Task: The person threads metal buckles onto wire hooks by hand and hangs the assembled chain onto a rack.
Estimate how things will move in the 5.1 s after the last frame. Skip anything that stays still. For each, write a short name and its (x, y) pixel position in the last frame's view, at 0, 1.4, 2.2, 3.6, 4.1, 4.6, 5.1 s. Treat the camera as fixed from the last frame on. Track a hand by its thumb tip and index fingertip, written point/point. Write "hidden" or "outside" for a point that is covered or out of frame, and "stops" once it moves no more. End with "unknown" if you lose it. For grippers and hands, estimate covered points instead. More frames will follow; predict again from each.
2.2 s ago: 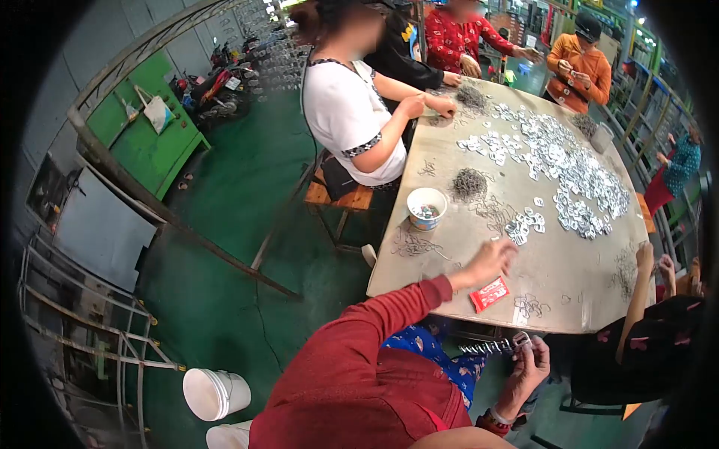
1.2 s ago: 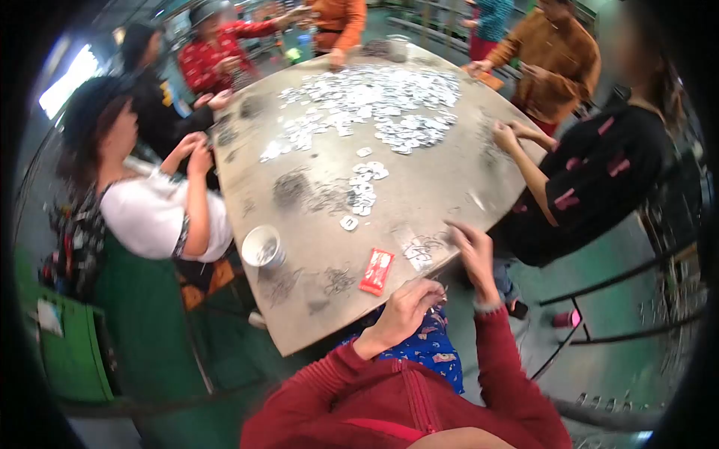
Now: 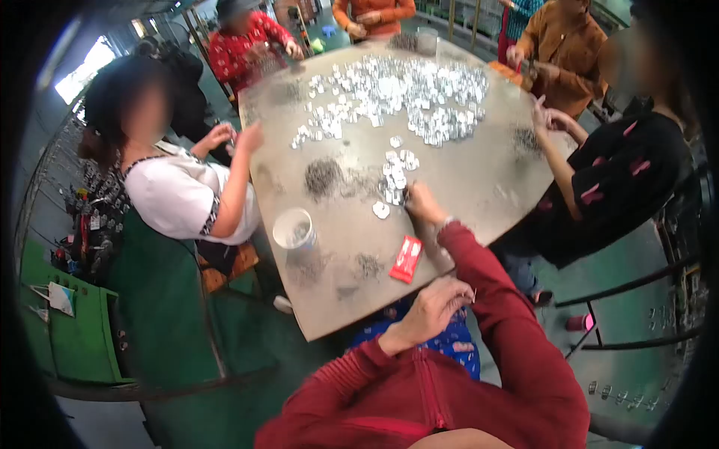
chain of metal buckles and wire hooks: (470, 300) (463, 277) (469, 279) (461, 296) (450, 302) (461, 274) (446, 285)
silver metal buckle: (407, 195) (472, 260) (481, 257) hidden hidden hidden hidden
silver metal buckle: hidden hidden hidden (391, 195) (442, 213) (463, 268) (463, 277)
left hand: (464, 298)/(466, 294) (464, 278)/(463, 271) (361, 191)/(360, 187) (457, 299)/(458, 292) (454, 297)/(454, 292) (459, 287)/(459, 282) (369, 203)/(367, 200)
right hand: (405, 198)/(405, 192) (483, 268)/(480, 256) (491, 261)/(490, 251) (397, 203)/(393, 182) (443, 216)/(442, 213) (476, 274)/(477, 264) (471, 283)/(471, 275)

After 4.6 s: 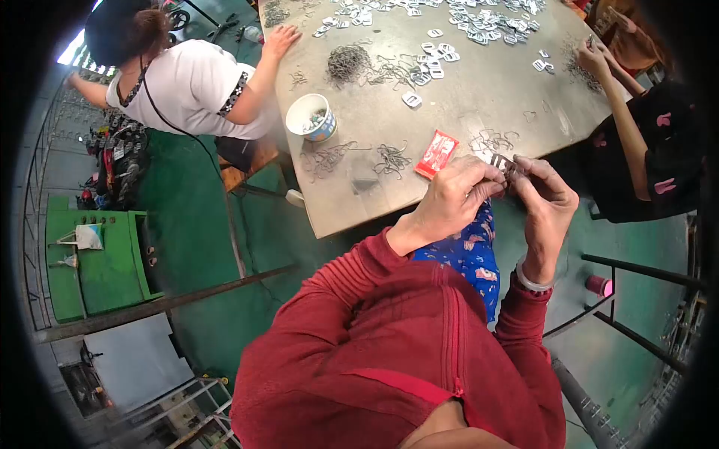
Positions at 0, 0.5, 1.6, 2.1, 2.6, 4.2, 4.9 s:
chain of metal buckles and wire hooks: (498, 171) (478, 183) (519, 208) (604, 337) hidden outside hidden
left hand: (494, 187)/(495, 180) (397, 85)/(396, 83) (522, 182)/(523, 174) unknown
right hand: (516, 175)/(518, 162) (508, 186)/(510, 176) (530, 181)/(536, 171) (691, 296)/(697, 284) unknown

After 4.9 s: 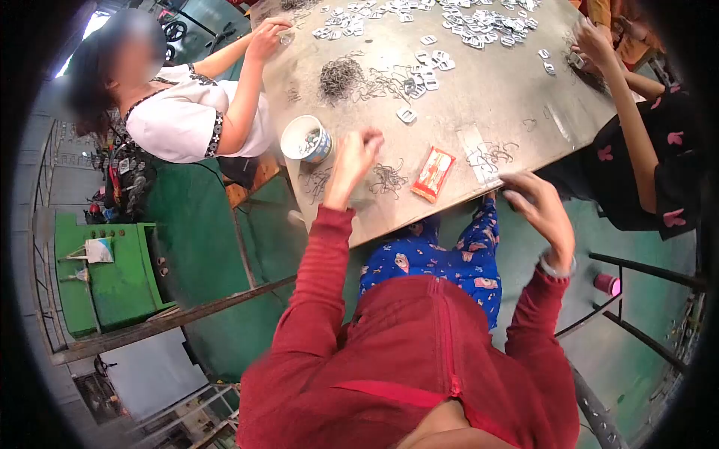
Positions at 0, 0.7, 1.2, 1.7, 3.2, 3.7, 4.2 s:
chain of metal buckles and wire hooks: hidden hidden hidden hidden (444, 131) (469, 199) (435, 170)
left hand: (381, 140)/(377, 137) (370, 90)/(366, 84) (410, 133)/(417, 126) (447, 186)/(456, 183) (412, 186)/(413, 177) (457, 203)/(454, 196) (428, 171)/(428, 169)
right hand: (512, 195)/(507, 179) (671, 326)/(676, 304) (546, 24)/(546, 16) (543, 24)/(538, 18) (449, 129)/(447, 125) (470, 206)/(474, 192) (468, 117)/(459, 114)

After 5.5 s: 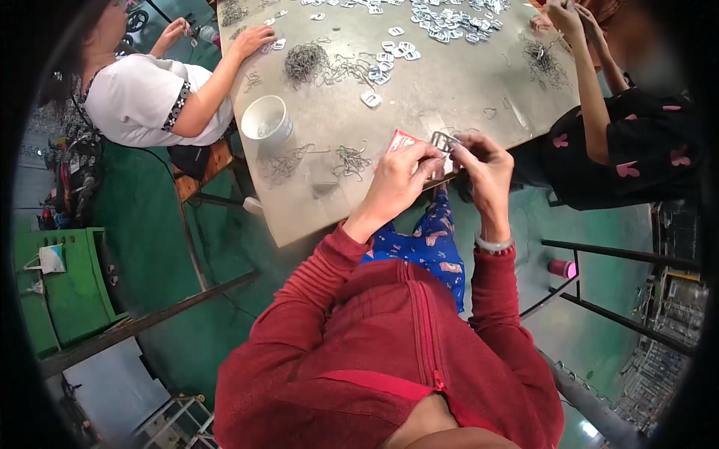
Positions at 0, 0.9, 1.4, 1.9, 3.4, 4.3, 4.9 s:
chain of metal buckles and wire hooks: (443, 155) (490, 167) (508, 195) (489, 219) (430, 198) (451, 177) (454, 187)
silver metal buckle: (371, 99) (371, 99) (371, 99) hidden (377, 99) (456, 172) hidden
left hand: (438, 159)/(437, 154) (367, 84)/(367, 82) (339, 79)/(341, 74) (409, 96)/(410, 98) (427, 194)/(427, 190) (346, 115)/(334, 116) (330, 102)/(331, 93)
right hand: (456, 144)/(456, 135) (504, 170)/(508, 167) (522, 198)/(524, 193) (505, 219)/(505, 216) (381, 100)/(384, 97) (468, 178)/(467, 166) (474, 190)/(476, 172)

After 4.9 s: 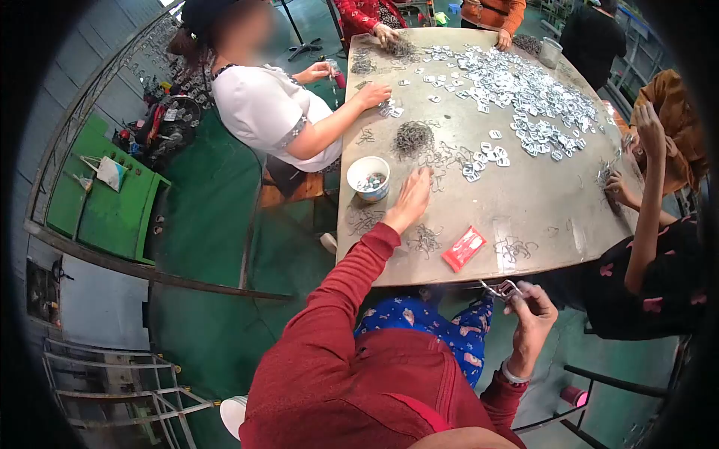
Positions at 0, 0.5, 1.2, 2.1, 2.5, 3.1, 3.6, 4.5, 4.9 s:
chain of metal buckles and wire hooks: (500, 290) (507, 303) (496, 295) (507, 288) (494, 279) (495, 290) (507, 306) (497, 304) (494, 300)
silver metal buckle: hidden hidden (471, 167) (509, 281) (505, 279) hidden hidden hidden hidden
silver metal buckle: hidden hidden hidden hidden hidden hidden hidden (476, 163) (499, 203)
left hand: (427, 185)/(430, 177) (504, 306)/(505, 300) (489, 292)/(492, 288) (498, 291)/(497, 288) (475, 244)/(471, 240) (427, 178)/(426, 174) (498, 316)/(501, 308) (492, 301)/(494, 296) (490, 293)/(494, 291)
right hand: (514, 296)/(521, 282) (509, 309)/(515, 302) (480, 159)/(474, 170) (518, 289)/(521, 282) (512, 285)/(518, 280) (511, 291)/(518, 289) (508, 309)/(513, 304) (473, 187)/(466, 174) (496, 210)/(496, 204)

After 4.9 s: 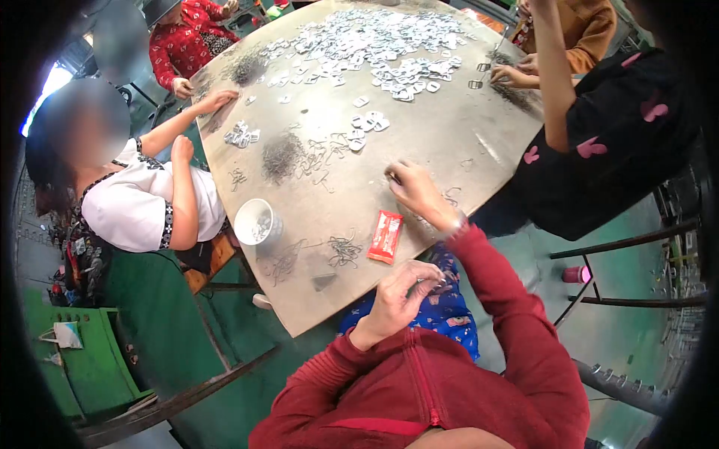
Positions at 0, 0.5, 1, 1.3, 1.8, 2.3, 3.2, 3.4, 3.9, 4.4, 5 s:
chain of metal buckles and wire hooks: (439, 285) (446, 265) (429, 274) (443, 268) (451, 288) (477, 272) (450, 244) (457, 239) (456, 239) hidden hidden
silver metal buckle: (393, 176) (449, 265) (437, 271) hidden hidden hidden hidden hidden hidden hidden hidden
handful of metal buckles: hidden hidden hidden hidden hidden hidden (413, 83) (408, 80) (395, 96) (411, 145) (411, 163)
left hand: (431, 280)/(434, 277) (440, 278)/(440, 272) (337, 203)/(338, 189) (321, 195)/(320, 189) (433, 249)/(438, 244) (468, 274)/(470, 266) (446, 245)/(449, 235) (448, 251)/(452, 240) (447, 246)/(450, 240) (451, 277)/(453, 273) (452, 292)/(452, 287)
right hand: (395, 183)/(392, 177) (461, 266)/(462, 256) (452, 272)/(456, 266) (460, 268)/(461, 261) (474, 279)/(477, 269) (480, 276)/(487, 270) (403, 66)/(416, 56) (397, 55)/(415, 51) (397, 101)/(404, 89) (418, 147)/(420, 127) (427, 186)/(431, 176)

